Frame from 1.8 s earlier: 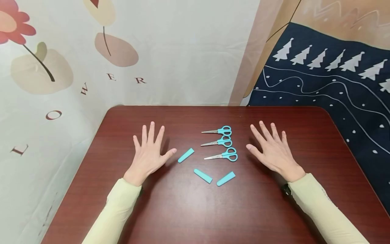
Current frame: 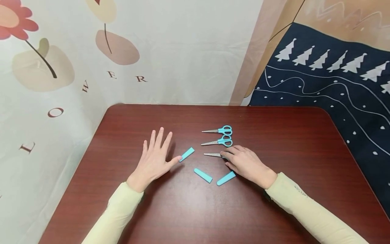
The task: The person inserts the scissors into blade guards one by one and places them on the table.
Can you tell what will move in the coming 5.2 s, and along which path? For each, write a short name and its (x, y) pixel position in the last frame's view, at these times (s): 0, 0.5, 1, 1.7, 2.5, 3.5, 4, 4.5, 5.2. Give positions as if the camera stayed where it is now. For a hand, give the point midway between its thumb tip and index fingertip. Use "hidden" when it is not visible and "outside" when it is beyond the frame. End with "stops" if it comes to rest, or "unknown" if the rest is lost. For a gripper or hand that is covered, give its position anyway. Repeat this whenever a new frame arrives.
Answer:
turquoise-handled scissors: (222, 155) (225, 157) (228, 158) (234, 155) (235, 156) (231, 158) (228, 157) (224, 157) (222, 158)
right hand: (218, 159) (223, 160) (227, 160) (232, 158) (233, 157) (228, 160) (225, 160) (220, 160) (216, 160)

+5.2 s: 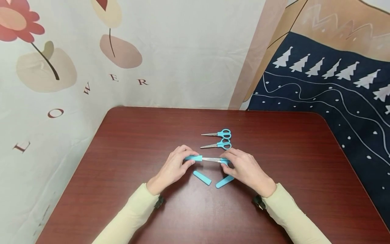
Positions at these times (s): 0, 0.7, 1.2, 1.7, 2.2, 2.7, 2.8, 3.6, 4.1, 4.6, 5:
turquoise blade guard: (194, 158) (196, 159) (198, 159) (198, 159) (199, 159) (199, 160) (199, 160) (201, 159) stops
left hand: (191, 160) (193, 160) (195, 160) (195, 160) (196, 160) (196, 161) (196, 161) (197, 160) (199, 161) stops

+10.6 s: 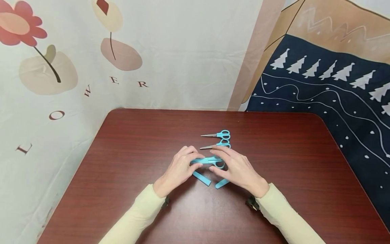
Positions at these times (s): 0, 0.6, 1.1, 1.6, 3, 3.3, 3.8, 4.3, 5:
turquoise-handled scissors: (211, 161) (197, 154) (184, 146) (181, 143) stops
turquoise blade guard: (200, 161) (185, 154) (173, 146) (171, 143) stops
left hand: (198, 162) (183, 156) (171, 148) (169, 146) (177, 149) (177, 155) (176, 161) (175, 163) (190, 172)
right hand: (205, 161) (223, 154) (231, 154) (234, 154) (226, 145) (218, 138) (212, 134) (213, 135) (220, 134)

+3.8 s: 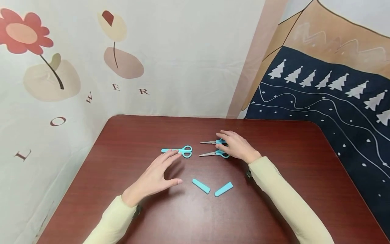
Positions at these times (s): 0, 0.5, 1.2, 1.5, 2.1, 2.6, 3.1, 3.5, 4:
turquoise-handled scissors: (217, 142) (218, 142) (223, 140) (231, 140) (243, 148) (241, 154) (236, 159) (232, 163) (227, 167)
turquoise blade guard: (201, 186) (201, 186) (201, 186) (201, 186) (201, 186) (200, 180) (198, 171) (195, 167) (194, 166)
left hand: (176, 168) (175, 170) (190, 180) (196, 187) (198, 190) (196, 183) (193, 173) (190, 170) (190, 168)
right hand: (211, 141) (213, 142) (219, 141) (227, 142) (240, 150) (237, 156) (232, 162) (227, 166) (223, 169)

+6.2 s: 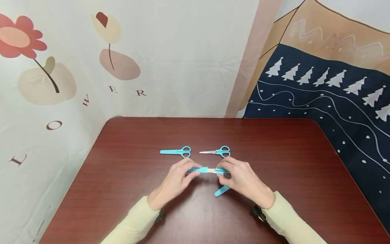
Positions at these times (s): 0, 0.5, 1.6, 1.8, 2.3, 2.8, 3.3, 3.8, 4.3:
turquoise-handled scissors: (218, 171) (216, 171) (216, 171) (216, 170) (215, 173) (215, 172) (213, 173) (212, 177) (210, 175)
left hand: (196, 172) (196, 172) (197, 172) (197, 171) (198, 174) (198, 173) (199, 174) (200, 178) (196, 177)
right hand: (214, 173) (212, 173) (211, 173) (211, 173) (210, 175) (209, 174) (208, 175) (206, 178) (206, 173)

